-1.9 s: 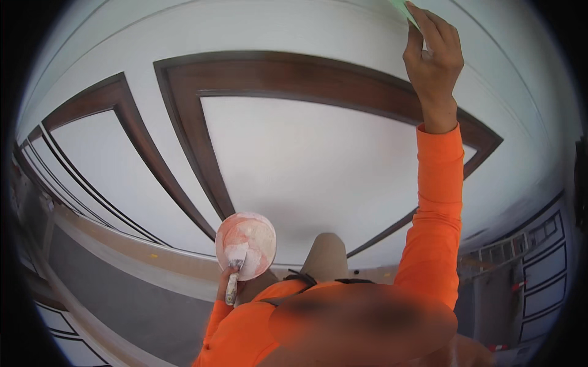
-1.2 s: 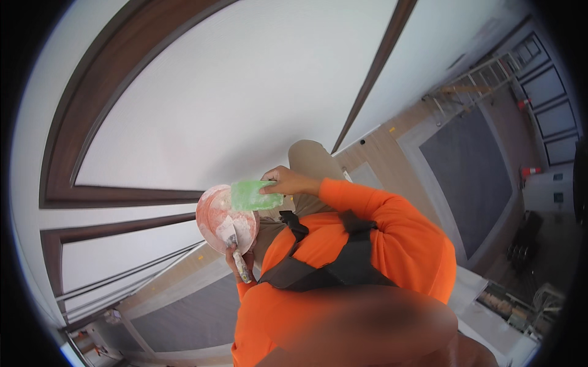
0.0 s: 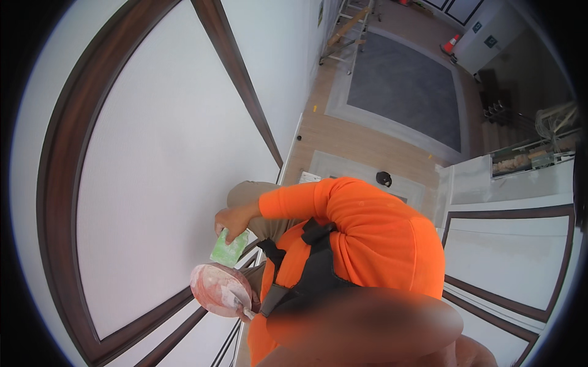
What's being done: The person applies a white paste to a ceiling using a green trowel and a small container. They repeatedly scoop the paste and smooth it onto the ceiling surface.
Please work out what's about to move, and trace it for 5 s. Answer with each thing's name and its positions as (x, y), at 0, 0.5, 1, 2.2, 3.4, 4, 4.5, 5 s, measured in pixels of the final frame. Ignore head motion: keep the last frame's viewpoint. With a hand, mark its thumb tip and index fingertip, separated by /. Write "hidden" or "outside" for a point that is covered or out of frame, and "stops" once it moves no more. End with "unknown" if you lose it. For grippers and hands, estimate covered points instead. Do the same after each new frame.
green plastic scraper: (229, 248) (229, 254) (232, 259) (228, 253) (45, 183) hidden hidden hidden
metal putty knife: hidden hidden hidden (254, 296) (253, 288) stops
right hand: (229, 245)/(223, 240) (229, 251)/(223, 247) (233, 254)/(225, 249) (243, 236)/(233, 251) (74, 200)/(61, 172) unknown

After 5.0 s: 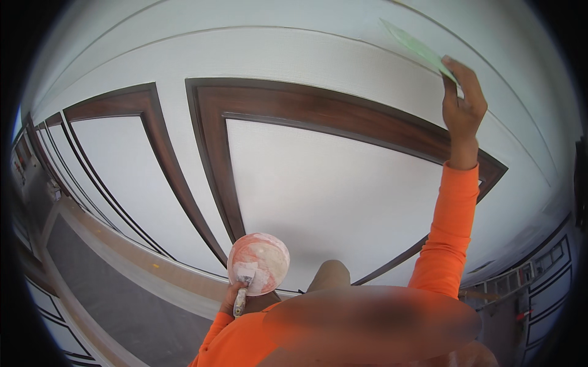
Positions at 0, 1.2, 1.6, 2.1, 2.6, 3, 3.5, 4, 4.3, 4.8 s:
green plastic scraper: (421, 50) (408, 6) (411, 6) (429, 12) (430, 15) (438, 21) (422, 16) (422, 12) (427, 16) (458, 37)
right hand: (446, 72)/(443, 60) (435, 20)/(433, 11) (434, 18)/(434, 10) (446, 25)/(446, 17) (451, 30)/(451, 22) (461, 40)/(461, 32) (444, 33)/(444, 24) (444, 28)/(444, 20) (450, 34)/(451, 27) (474, 55)/(476, 49)

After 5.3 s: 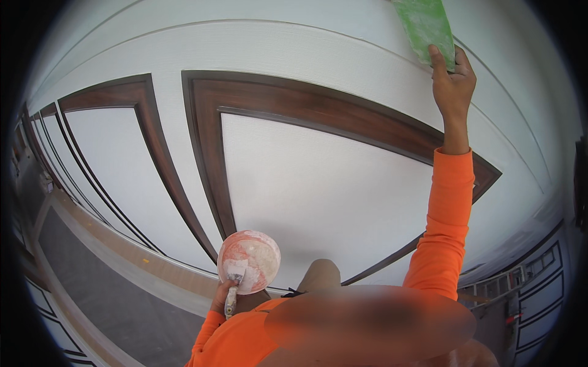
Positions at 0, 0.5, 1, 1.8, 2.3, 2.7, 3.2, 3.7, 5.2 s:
green plastic scraper: (426, 28) (416, 24) (413, 23) (415, 28) (413, 27) (409, 28) (416, 33) (423, 39) (397, 34)
right hand: (432, 47)/(437, 43) (424, 41)/(428, 35) (421, 41)/(427, 35) (424, 48)/(429, 43) (422, 48)/(427, 41) (415, 49)/(420, 42) (419, 53)/(425, 48) (427, 57)/(433, 51) (400, 52)/(406, 44)

